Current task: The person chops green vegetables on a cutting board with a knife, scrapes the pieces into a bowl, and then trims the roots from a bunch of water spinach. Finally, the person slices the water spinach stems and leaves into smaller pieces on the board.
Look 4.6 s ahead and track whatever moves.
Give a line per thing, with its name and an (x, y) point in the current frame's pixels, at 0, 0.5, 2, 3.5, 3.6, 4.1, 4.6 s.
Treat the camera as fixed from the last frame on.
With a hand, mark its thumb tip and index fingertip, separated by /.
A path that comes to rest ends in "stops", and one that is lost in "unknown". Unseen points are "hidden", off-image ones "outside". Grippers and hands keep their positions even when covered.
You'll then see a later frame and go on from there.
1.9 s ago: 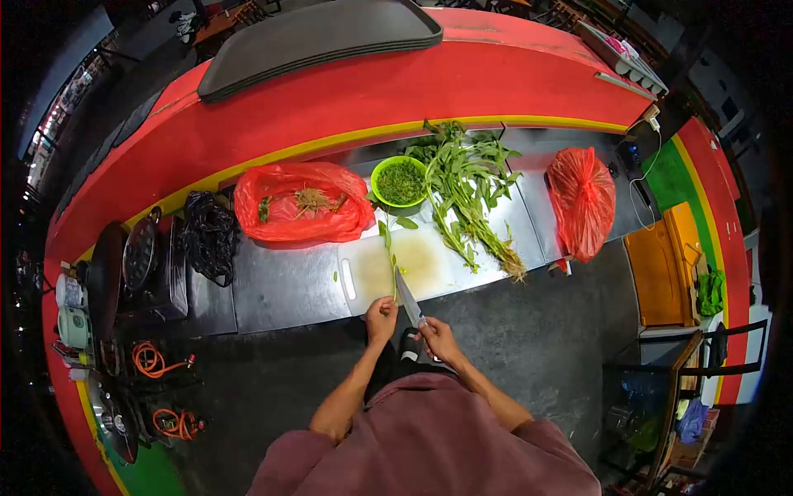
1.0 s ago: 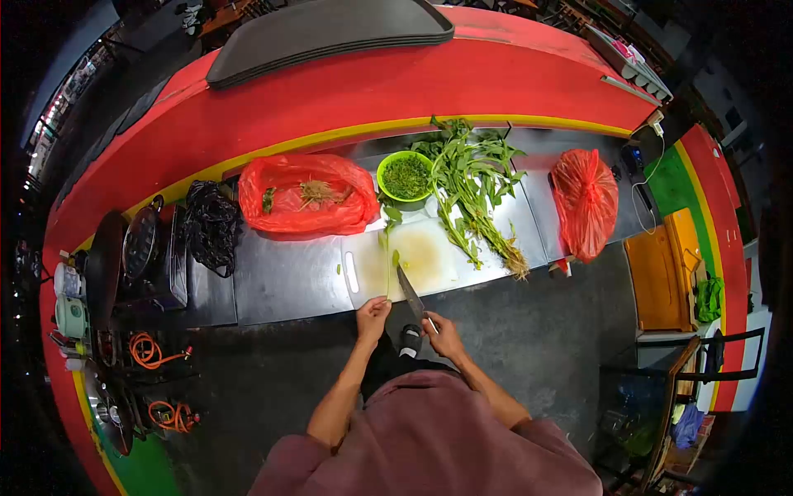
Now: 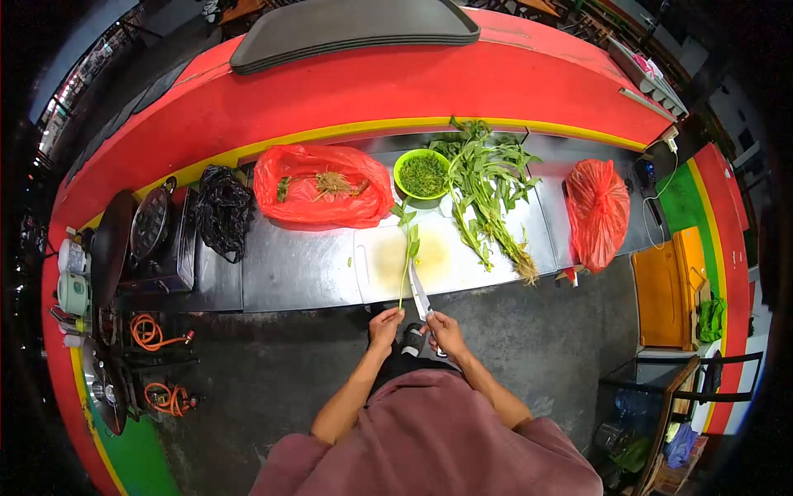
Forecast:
kitchen knife: (419, 293) (419, 293) (414, 295) (410, 292) (410, 291) (415, 290) (405, 283)
single water spinach stalk: (405, 262) (407, 259) (401, 270) (395, 289) (393, 289) (386, 298) (387, 304)
left hand: (404, 308)/(400, 306) (403, 307)/(404, 304) (395, 322)/(392, 316) (399, 342)/(398, 340) (396, 340)/(396, 339) (393, 354)/(392, 352) (395, 361)/(393, 360)
right hand: (429, 312)/(424, 318) (431, 315)/(434, 306) (426, 315)/(429, 307) (421, 313)/(421, 307) (422, 313)/(424, 305) (427, 313)/(428, 307) (421, 307)/(424, 296)

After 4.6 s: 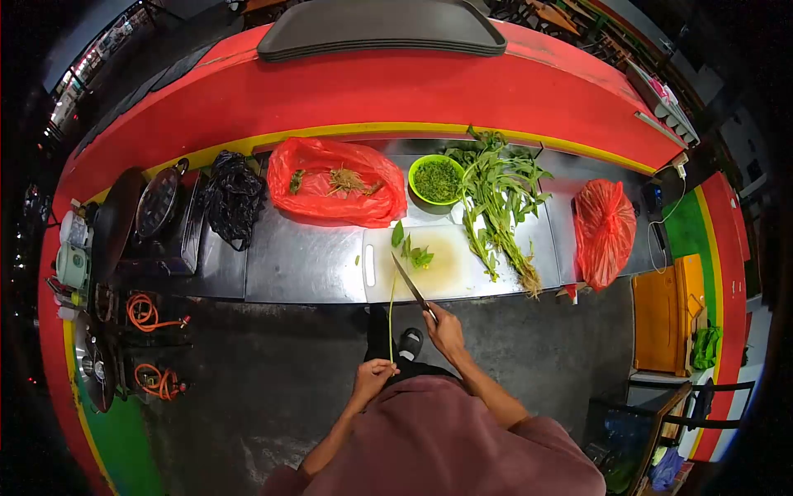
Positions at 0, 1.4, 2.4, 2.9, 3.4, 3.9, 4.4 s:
kitchen knife: (411, 285) (420, 275) (459, 273) (468, 237) (460, 265) (462, 276) (455, 278)
single water spinach stalk: (392, 305) (384, 292) (415, 264) (429, 233) (407, 269) (417, 268) (411, 274)
left hand: (395, 363)/(392, 362) (386, 346)/(385, 342) (408, 295)/(410, 291) (429, 250)/(435, 248) (376, 292)/(378, 283) (443, 256)/(446, 245) (439, 256)/(447, 251)
right hand: (426, 310)/(429, 300) (420, 295)/(424, 280) (457, 302)/(454, 302) (461, 270)/(456, 276) (453, 294)/(450, 299) (467, 306)/(469, 298) (459, 308)/(463, 299)

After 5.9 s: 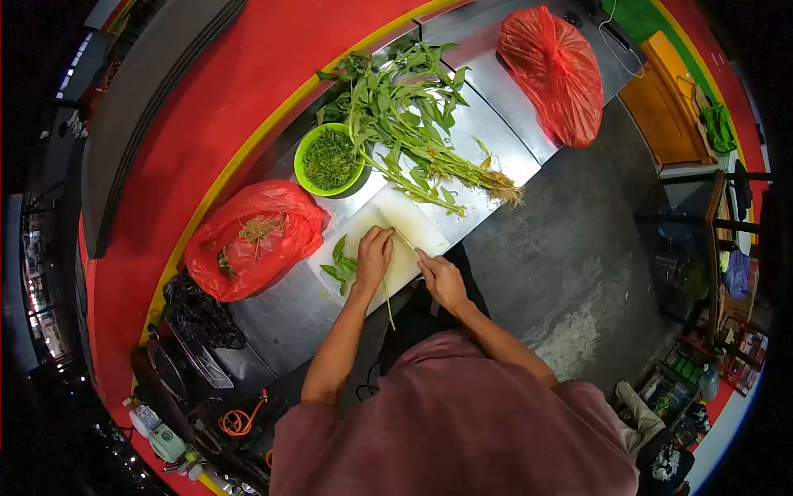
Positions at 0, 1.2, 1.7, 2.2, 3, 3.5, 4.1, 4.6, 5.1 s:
kitchen knife: (400, 236) (395, 230) (394, 229) (396, 231) (395, 230) (394, 231) (384, 223) (389, 229) (390, 229)
right hand: (421, 262)/(418, 245) (412, 254)/(410, 238) (412, 255)/(409, 239) (415, 256)/(411, 239) (413, 256)/(409, 239) stops

